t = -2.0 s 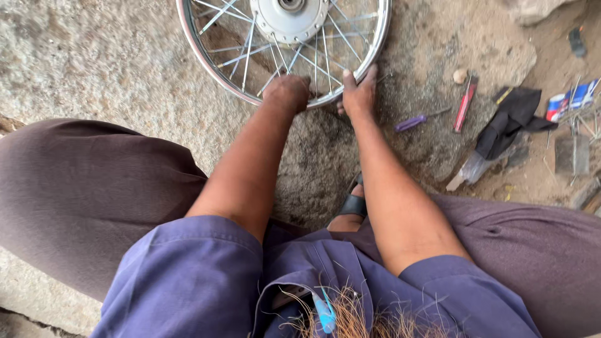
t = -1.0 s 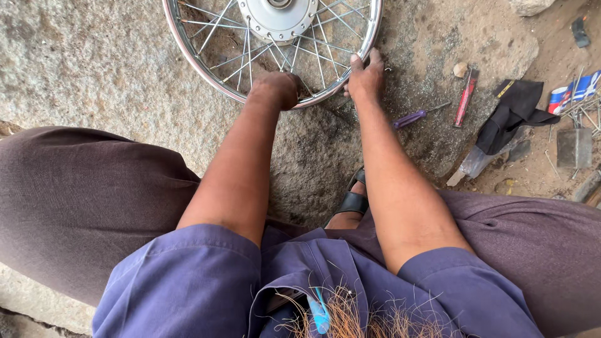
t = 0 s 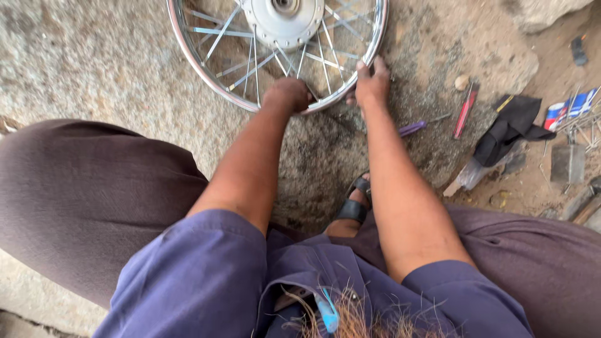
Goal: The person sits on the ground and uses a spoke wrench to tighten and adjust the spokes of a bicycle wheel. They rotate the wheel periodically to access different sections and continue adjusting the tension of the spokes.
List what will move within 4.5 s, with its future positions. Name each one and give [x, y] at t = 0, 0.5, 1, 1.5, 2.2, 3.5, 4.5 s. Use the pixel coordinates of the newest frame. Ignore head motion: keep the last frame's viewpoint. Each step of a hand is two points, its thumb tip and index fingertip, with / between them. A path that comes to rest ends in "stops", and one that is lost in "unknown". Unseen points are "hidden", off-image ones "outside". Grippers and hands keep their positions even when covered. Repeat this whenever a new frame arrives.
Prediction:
chrome spoked wheel: [280, 21] [284, 21] [287, 25] [284, 30] [288, 31] [283, 28] [291, 19]
left hand: [305, 104]/[301, 101] [305, 104]/[305, 102] [291, 95]/[293, 91] [298, 97]/[300, 92] [301, 98]/[292, 85] [292, 94]/[294, 92] [301, 112]/[300, 108]
right hand: [362, 63]/[364, 60] [362, 64]/[367, 61] [365, 63]/[365, 63] [363, 66]/[364, 62] [366, 65]/[366, 61] [359, 63]/[371, 61] [353, 67]/[362, 73]

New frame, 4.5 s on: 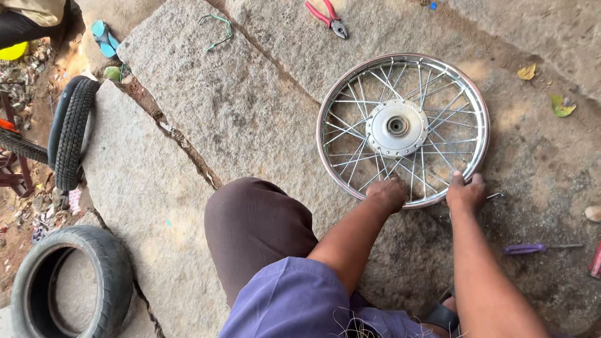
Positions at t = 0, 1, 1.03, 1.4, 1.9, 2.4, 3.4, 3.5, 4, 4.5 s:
chrome spoked wheel: [402, 131] [402, 137] [400, 136] [401, 140] [400, 142] [403, 137] [394, 130] [391, 133] [399, 132] [398, 138]
left hand: [395, 202]/[395, 199] [401, 208]/[406, 204] [401, 207]/[406, 205] [410, 211]/[414, 207] [416, 202]/[413, 198] [386, 198]/[402, 202] [394, 205]/[393, 201] [395, 202]/[394, 199] stops
right hand: [454, 175]/[463, 182] [455, 178]/[464, 186] [454, 178]/[464, 186] [462, 180]/[471, 186] [454, 178]/[483, 173] [445, 173]/[450, 174] [423, 173]/[434, 163] [421, 175]/[433, 165] [427, 170]/[435, 166] [417, 178]/[424, 179]

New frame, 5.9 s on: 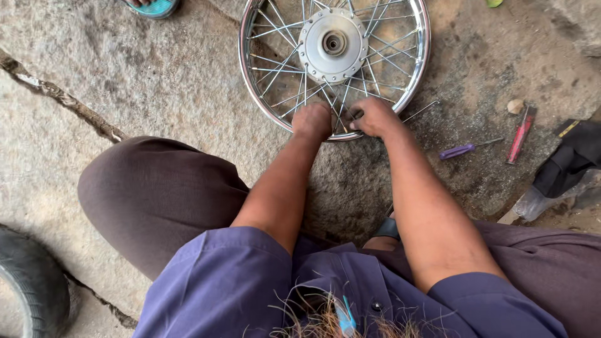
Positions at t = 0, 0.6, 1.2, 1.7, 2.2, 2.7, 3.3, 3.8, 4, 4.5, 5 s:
chrome spoked wheel: [333, 49] [332, 55] [329, 56] [335, 59] [336, 63] [337, 64] [338, 61] [339, 65] [342, 62] [332, 56] [342, 56]
small metal spoke wrench: hidden hidden hidden hidden hidden hidden hidden [348, 113] [350, 111] [360, 117] [367, 110]
left hand: [326, 118]/[326, 117] [321, 119]/[321, 111] [315, 119]/[318, 114] [326, 124]/[328, 125] [336, 126]/[335, 129] [342, 130]/[347, 125] [352, 120]/[356, 117] [342, 118]/[349, 115] [336, 126]/[349, 118] [351, 132]/[352, 124] [354, 122]/[357, 117]
right hand: [350, 130]/[348, 118] [350, 131]/[348, 117] [387, 71]/[389, 69] [371, 105]/[371, 102] [381, 116]/[383, 112] [387, 114]/[380, 118] [384, 110]/[380, 96] [353, 129]/[358, 112] [363, 125]/[357, 115] [356, 138]/[354, 142] [364, 141]/[361, 143]

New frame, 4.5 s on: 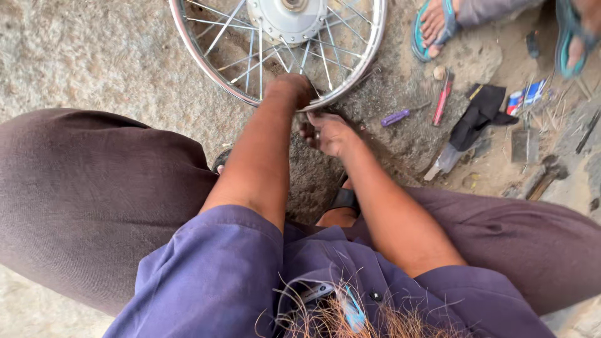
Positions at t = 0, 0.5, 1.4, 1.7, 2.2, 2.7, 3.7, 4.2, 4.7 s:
chrome spoked wheel: [280, 19] [289, 20] [275, 36] [273, 35] [274, 8] outside outside [282, 9] [271, 19]
small metal spoke wrench: [313, 89] [319, 82] [330, 69] [330, 73] [324, 78] [325, 76] [326, 71] [326, 75] [323, 76]
left hand: [305, 106]/[304, 97] [308, 95]/[310, 90] [322, 78]/[318, 72] [317, 85]/[317, 79] [321, 79]/[313, 74] [322, 86]/[318, 83] [323, 82]/[322, 82] [320, 77]/[303, 73] [316, 85]/[315, 83]
right hand: [310, 112]/[308, 117] [316, 114]/[313, 117] [329, 94]/[329, 97] [323, 98]/[324, 98] [316, 101]/[313, 103] [318, 98]/[314, 99] [321, 96]/[319, 93] [320, 95]/[317, 96] [322, 99]/[320, 99]

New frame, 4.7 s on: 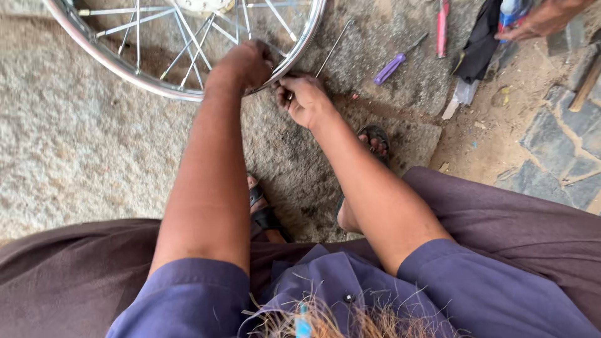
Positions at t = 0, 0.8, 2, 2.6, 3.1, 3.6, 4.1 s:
chrome spoked wheel: [188, 17] [205, 10] [210, 12] outside outside outside outside
left hand: [270, 66]/[270, 62] [271, 61]/[264, 59] [281, 56]/[278, 51] [254, 44]/[254, 38] [270, 50]/[254, 46] [278, 57]/[255, 53] [271, 58]/[255, 54]
right hand: [285, 77]/[281, 78] [284, 76]/[285, 75] [286, 72]/[283, 76] [275, 66]/[263, 64] [281, 46]/[281, 62] [281, 47]/[277, 59] [276, 48]/[276, 62]

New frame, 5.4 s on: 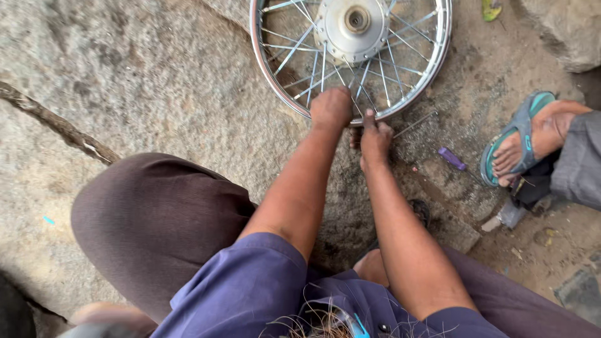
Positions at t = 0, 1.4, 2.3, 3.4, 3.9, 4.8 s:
chrome spoked wheel: [350, 33] [349, 19] [348, 36] [335, 54] [330, 57] [322, 40]
left hand: [341, 100]/[342, 100] [371, 112]/[371, 113] [368, 121]/[368, 118] [355, 119]/[354, 113] [348, 129]/[348, 126] [351, 117]/[339, 115]
right hand: [370, 111]/[360, 125] [396, 96]/[386, 108] [396, 109]/[383, 120] [379, 125]/[372, 130] [398, 126]/[380, 130] [381, 105]/[372, 114]

